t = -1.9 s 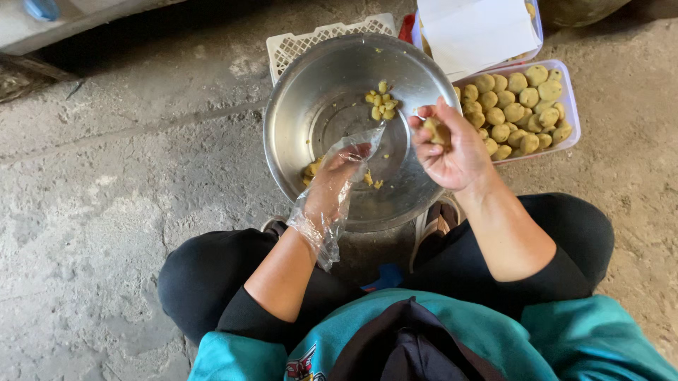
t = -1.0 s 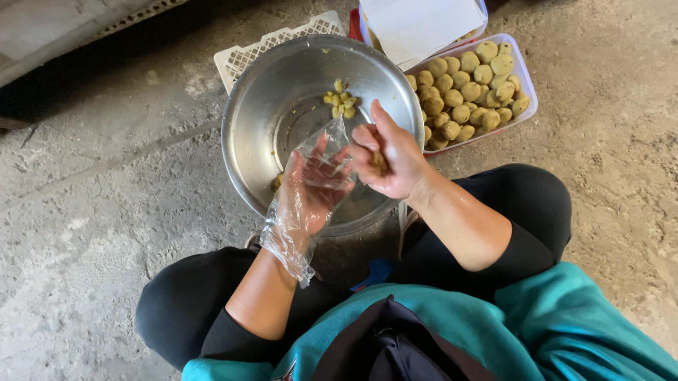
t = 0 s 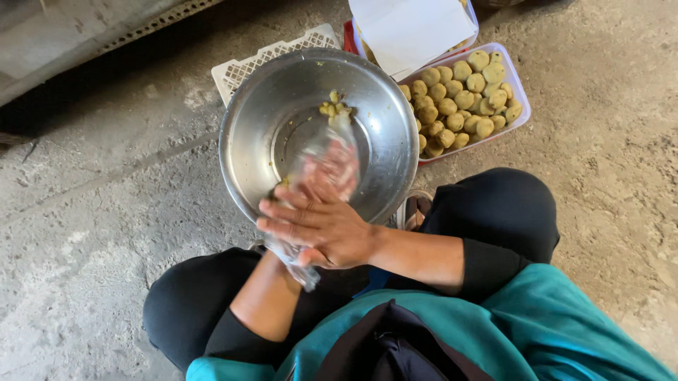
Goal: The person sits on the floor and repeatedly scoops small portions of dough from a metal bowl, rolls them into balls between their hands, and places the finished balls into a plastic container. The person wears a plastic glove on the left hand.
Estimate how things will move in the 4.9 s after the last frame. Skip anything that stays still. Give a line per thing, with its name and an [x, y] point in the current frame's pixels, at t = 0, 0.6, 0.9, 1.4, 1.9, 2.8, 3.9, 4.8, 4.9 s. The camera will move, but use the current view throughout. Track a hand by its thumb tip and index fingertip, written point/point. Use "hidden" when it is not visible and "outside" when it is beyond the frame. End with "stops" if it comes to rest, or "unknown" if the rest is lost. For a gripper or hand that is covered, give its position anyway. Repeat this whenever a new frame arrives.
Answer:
yellow dough ball: hidden hidden hidden hidden [328, 200] [419, 138] hidden hidden hidden
white paper sheet: [414, 23] [414, 23] [414, 23] [414, 23] [414, 23] [414, 23] [449, 14] [461, 92] [459, 97]
left hand: [278, 168]/[326, 142] [298, 148]/[326, 123] [341, 158]/[375, 145] [305, 183]/[327, 141] [269, 158]/[304, 126] [259, 151]/[288, 126] [242, 158]/[275, 141] [249, 157]/[285, 138] [248, 157]/[284, 138]
right hand: [296, 229]/[267, 189] [296, 198]/[285, 146] [303, 177]/[291, 132] [306, 216]/[277, 182] [328, 216]/[323, 190] [425, 147]/[426, 129] [492, 4]/[484, 4] [447, 144]/[444, 141] [446, 149]/[444, 146]

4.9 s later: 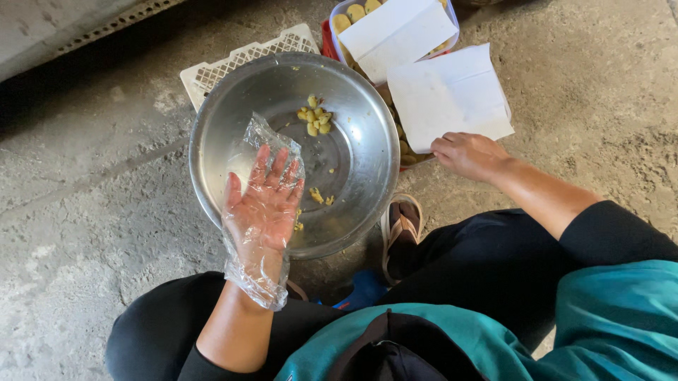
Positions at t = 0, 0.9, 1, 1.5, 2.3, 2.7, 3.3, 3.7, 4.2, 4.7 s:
white paper sheet: [450, 98] [454, 118] [454, 118] [454, 118] [454, 118] hidden hidden hidden hidden hidden
folded white paper sheet: [397, 34] [397, 34] [397, 34] [400, 31] [454, 48] [452, 104] [464, 99] stops
left hand: [228, 172]/[267, 148] [223, 180]/[259, 158] [225, 179]/[261, 159] [222, 180]/[260, 161] [209, 173]/[250, 147] [199, 171]/[231, 139] [183, 177]/[204, 149] [199, 178]/[220, 153] [297, 166]/[291, 155] [311, 173]/[315, 161]
right hand: [437, 153]/[434, 149] [456, 51]/[455, 29] [451, 45]/[458, 20] [442, 40]/[454, 37] [518, 57]/[519, 68] [492, 119]/[511, 107] [301, 222]/[308, 178] [323, 198]/[315, 191] [336, 159]/[324, 161] [331, 195]/[305, 162]

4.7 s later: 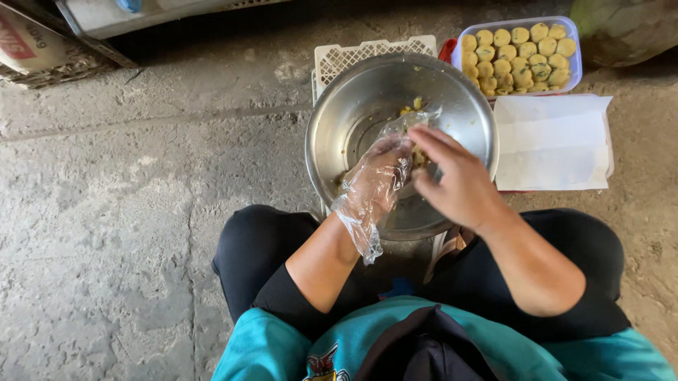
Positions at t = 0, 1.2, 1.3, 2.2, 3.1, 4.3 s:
yellow dough ball: [418, 158] [447, 144] [454, 142] [459, 131] [412, 160] hidden
left hand: [405, 145]/[409, 138] [389, 151]/[392, 138] [389, 153]/[395, 140] [383, 152]/[396, 139] [369, 135]/[401, 136] [370, 170]/[374, 130]
right hand: [419, 166]/[413, 128] [452, 112]/[442, 138] [468, 100]/[447, 143] [475, 97]/[460, 142] [408, 162]/[387, 159] [365, 185]/[353, 149]

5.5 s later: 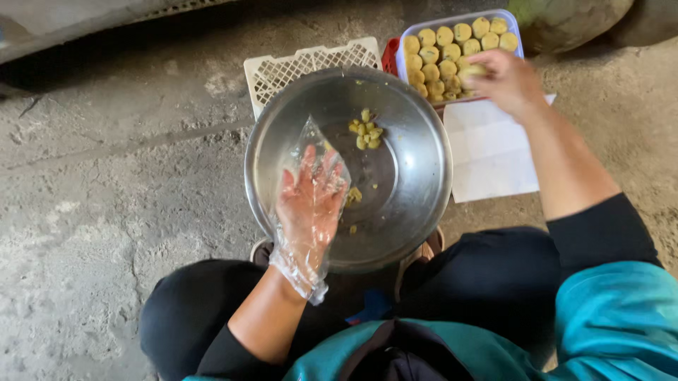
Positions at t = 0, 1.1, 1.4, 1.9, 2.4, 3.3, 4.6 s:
yellow dough ball: hidden hidden [369, 179] [367, 183] [363, 190] [417, 152] hidden
left hand: [284, 169]/[315, 148] [259, 160]/[288, 134] [255, 163]/[288, 136] [272, 163]/[293, 140] [338, 173]/[367, 170] [293, 163]/[332, 148] [332, 168]/[365, 156]
right hand: [464, 79]/[465, 58] [353, 223]/[342, 195] [369, 183]/[364, 176] [368, 206]/[358, 198] [380, 188]/[375, 180] [431, 107]/[409, 136] [345, 253]/[306, 214]

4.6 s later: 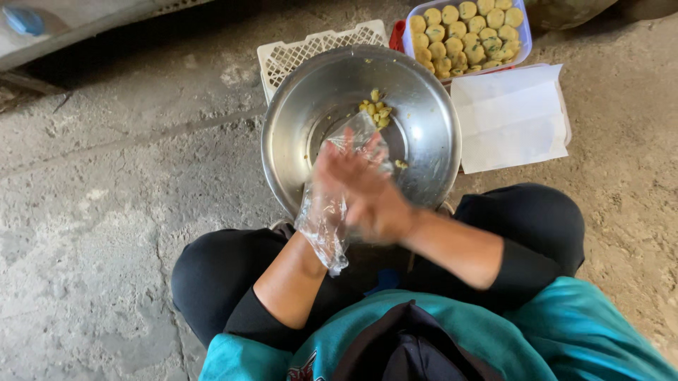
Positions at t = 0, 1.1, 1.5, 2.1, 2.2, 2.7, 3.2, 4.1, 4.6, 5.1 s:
yellow dough ball: hidden hidden [355, 200] [359, 166] [403, 101] [486, 65] stops
yellow dough ball: hidden hidden hidden hidden hidden hidden hidden hidden [352, 180] [380, 169]
left hand: [339, 142]/[371, 134] [306, 210]/[298, 175] [336, 156]/[378, 143] [325, 142]/[348, 144] [349, 150]/[339, 135] [355, 164]/[331, 143] [351, 162]/[329, 148] [323, 146]/[298, 129] [318, 145]/[299, 129] [361, 168]/[367, 155]
right hand: [351, 210]/[316, 178] [334, 199]/[312, 168] [361, 190]/[335, 144] [372, 182]/[361, 164] [408, 116]/[402, 103] [486, 72]/[495, 62] [513, 68]/[516, 61] [359, 210]/[340, 178] [356, 188]/[350, 176] [370, 182]/[360, 152]

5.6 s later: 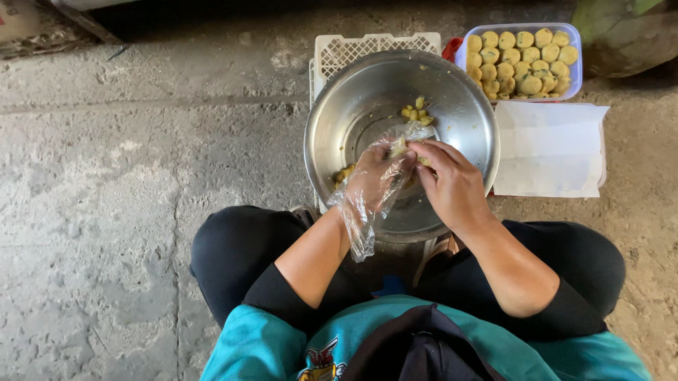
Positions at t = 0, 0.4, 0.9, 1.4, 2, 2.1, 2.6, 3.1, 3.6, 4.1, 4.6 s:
yellow dough ball: [422, 159] [450, 157] [460, 163] [445, 161] [428, 159] [432, 155] hidden hidden hidden hidden [402, 184]
left hand: [412, 149]/[414, 145] [403, 156]/[402, 152] [408, 157]/[407, 124] [406, 156]/[414, 144] [406, 156]/[401, 150] [409, 157]/[402, 153] [391, 148]/[406, 142] [410, 152]/[434, 151] [352, 194]/[342, 143] [385, 152]/[419, 127] [376, 132]/[426, 122]
right hand: [418, 167]/[414, 142] [467, 132]/[452, 144] [455, 139]/[441, 142] [498, 107]/[476, 142] [413, 168]/[414, 151] [418, 166]/[418, 142] [496, 113]/[470, 158] [393, 155]/[387, 111] [377, 182]/[375, 135] [373, 196]/[359, 159] [421, 166]/[413, 138]

